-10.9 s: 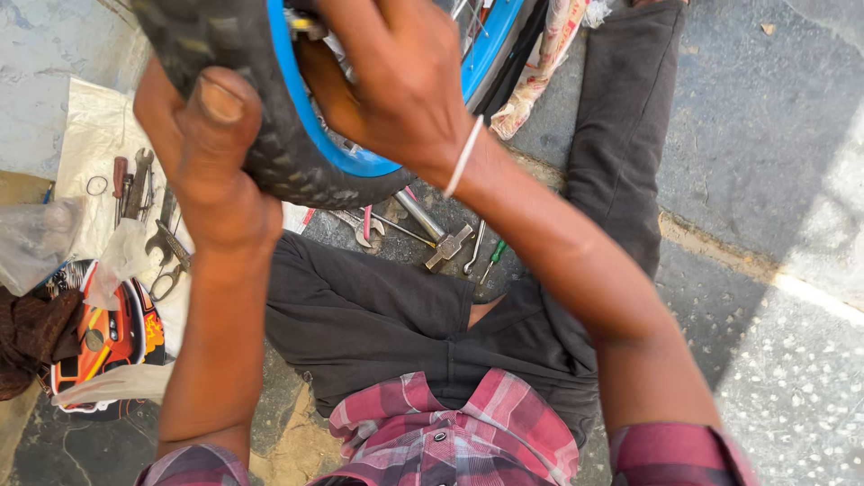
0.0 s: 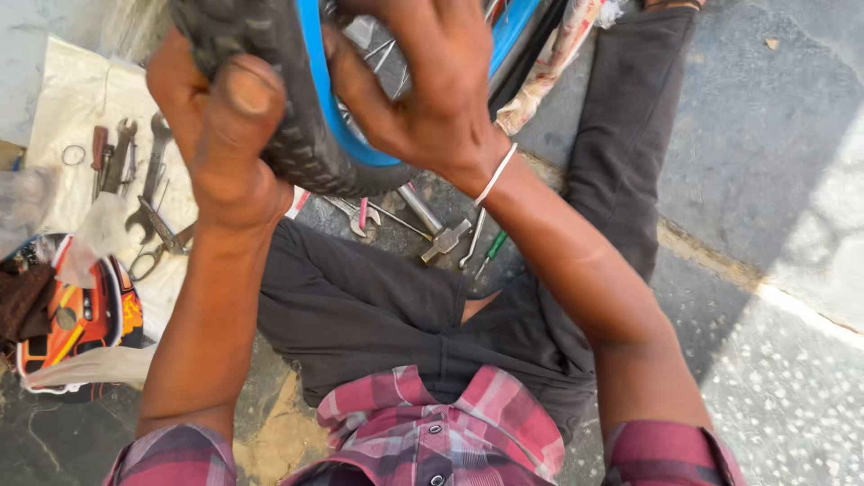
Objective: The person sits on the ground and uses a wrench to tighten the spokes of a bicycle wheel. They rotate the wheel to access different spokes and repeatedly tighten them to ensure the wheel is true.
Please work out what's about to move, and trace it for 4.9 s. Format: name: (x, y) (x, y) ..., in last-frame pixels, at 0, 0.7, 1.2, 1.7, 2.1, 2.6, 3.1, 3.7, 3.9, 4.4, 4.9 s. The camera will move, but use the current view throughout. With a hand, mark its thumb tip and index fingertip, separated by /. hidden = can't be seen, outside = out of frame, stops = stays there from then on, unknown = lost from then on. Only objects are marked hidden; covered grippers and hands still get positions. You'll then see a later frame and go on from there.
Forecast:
bicycle wheel with blue rim: (365, 74) (362, 68) (357, 64) (354, 71) (344, 72) (366, 60) (386, 21) (377, 34) (380, 37) (369, 25) (376, 34)
round silver spoke wrench: hidden hidden outside (342, 19) (333, 41) (346, 37) outside (336, 14) (336, 22) (326, 4) outside
left hand: (254, 91)/(257, 63) (233, 18)/(250, 77) (225, 22)/(238, 77) (230, 56)/(245, 59) (239, 96)/(237, 18) (247, 101)/(284, 71) (242, 57)/outside (259, 82)/(279, 16) (255, 69)/outside (237, 68)/(268, 77) outside

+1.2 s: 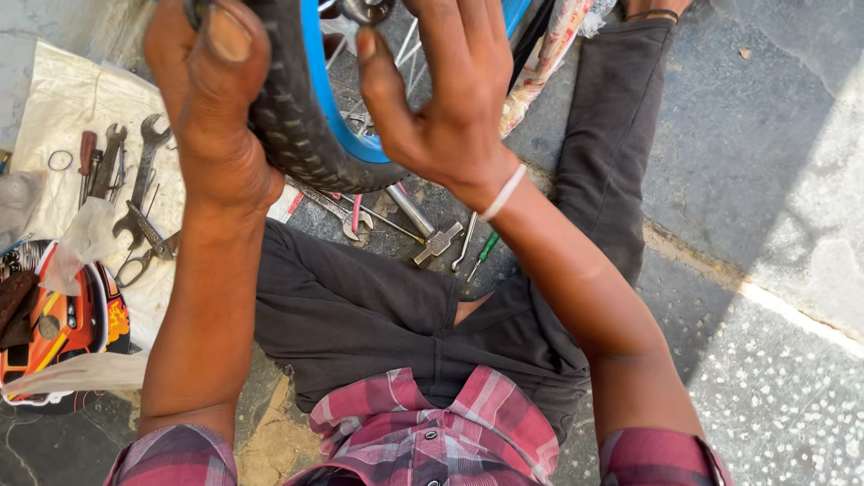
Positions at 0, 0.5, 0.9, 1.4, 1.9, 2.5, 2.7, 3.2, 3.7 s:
bicycle wheel with blue rim: (358, 70) (353, 77) (345, 78) (366, 67) (387, 30) (378, 43) (380, 45) (370, 34) (377, 42)
round silver spoke wrench: (362, 8) (344, 27) (335, 48) (348, 45) (346, 8) (338, 22) (338, 30) (329, 12) outside
left hand: (231, 28)/(240, 82) (233, 61)/(247, 65) (242, 99)/(240, 24) (251, 104)/(286, 76) (249, 62)/outside (263, 86)/(282, 23) (260, 74)/(261, 1) (242, 72)/(270, 82) (216, 6)/outside
right hand: (369, 44)/outside (350, 78)/(353, 10) (341, 89)/outside (346, 77)/(346, 57) (352, 70)/outside (347, 73)/(366, 21) (349, 75)/outside (330, 58)/(347, 11) (382, 14)/outside

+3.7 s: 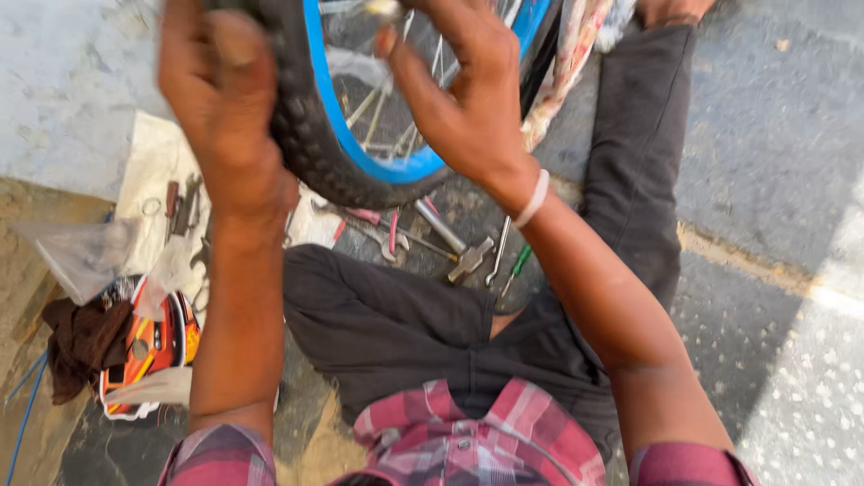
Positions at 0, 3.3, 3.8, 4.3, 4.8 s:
bicycle wheel with blue rim: (378, 74) (366, 95) (383, 96) (367, 101) (375, 92)
round silver spoke wrench: (382, 8) (331, 42) (340, 40) (349, 39) (356, 44)
left hand: (238, 61)/outside (243, 90)/(263, 62) (270, 51)/(271, 58) (254, 104)/(287, 84) (269, 96)/(301, 69)
right hand: (383, 50)/outside (345, 43)/(338, 6) (397, 33)/(415, 4) (360, 75)/(363, 30) (364, 52)/(358, 33)

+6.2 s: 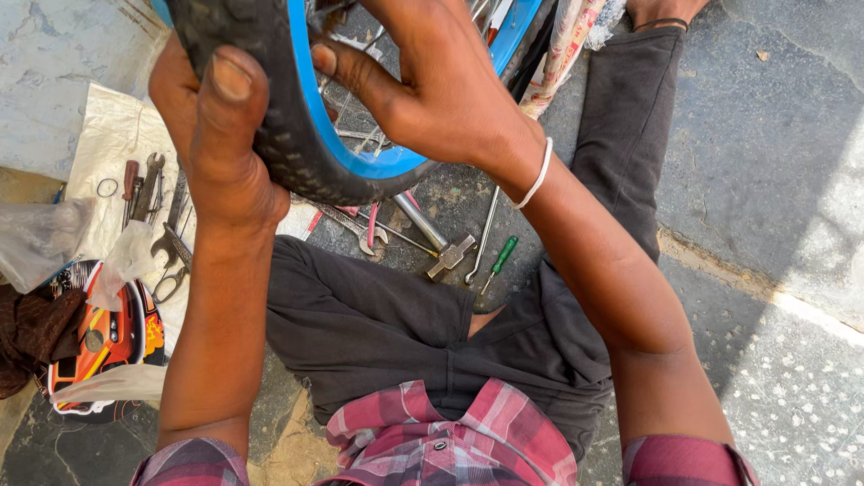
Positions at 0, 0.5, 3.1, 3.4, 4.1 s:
bicycle wheel with blue rim: (348, 78) (337, 74) (352, 86) (366, 107) (360, 141)
long silver ring spanner: (486, 229) (486, 229) (486, 229) (486, 229) (500, 197)
left hand: (233, 71)/(257, 62) (230, 74)/(255, 52) (188, 50)/(238, 67) (206, 69)/(252, 76) (222, 132)/(265, 146)

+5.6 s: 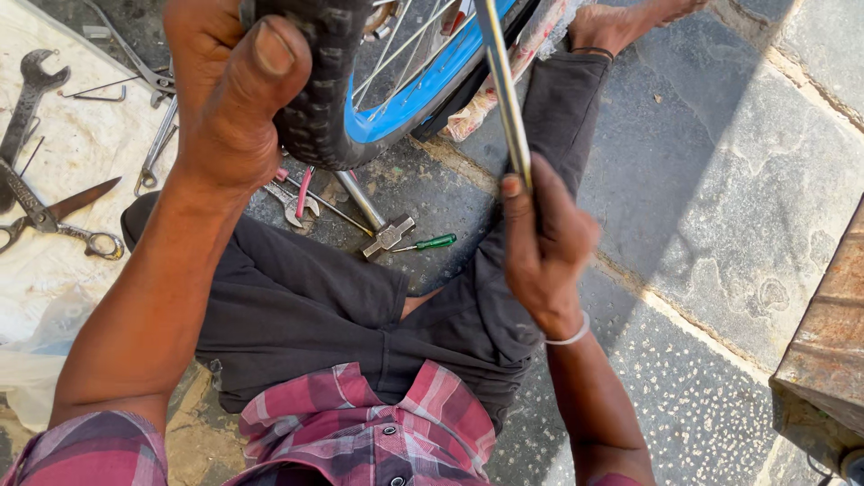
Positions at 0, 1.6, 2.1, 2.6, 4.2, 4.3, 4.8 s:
bicycle wheel with blue rim: (378, 65) (359, 50) (370, 40) (370, 36) (358, 44) (390, 47) (424, 22)
long silver ring spanner: (504, 88) (512, 153) stops
left hand: (276, 55)/(290, 78) (235, 22)/outside outside outside outside (270, 3)/outside outside
right hand: (529, 187)/(533, 164) (372, 32)/outside unknown

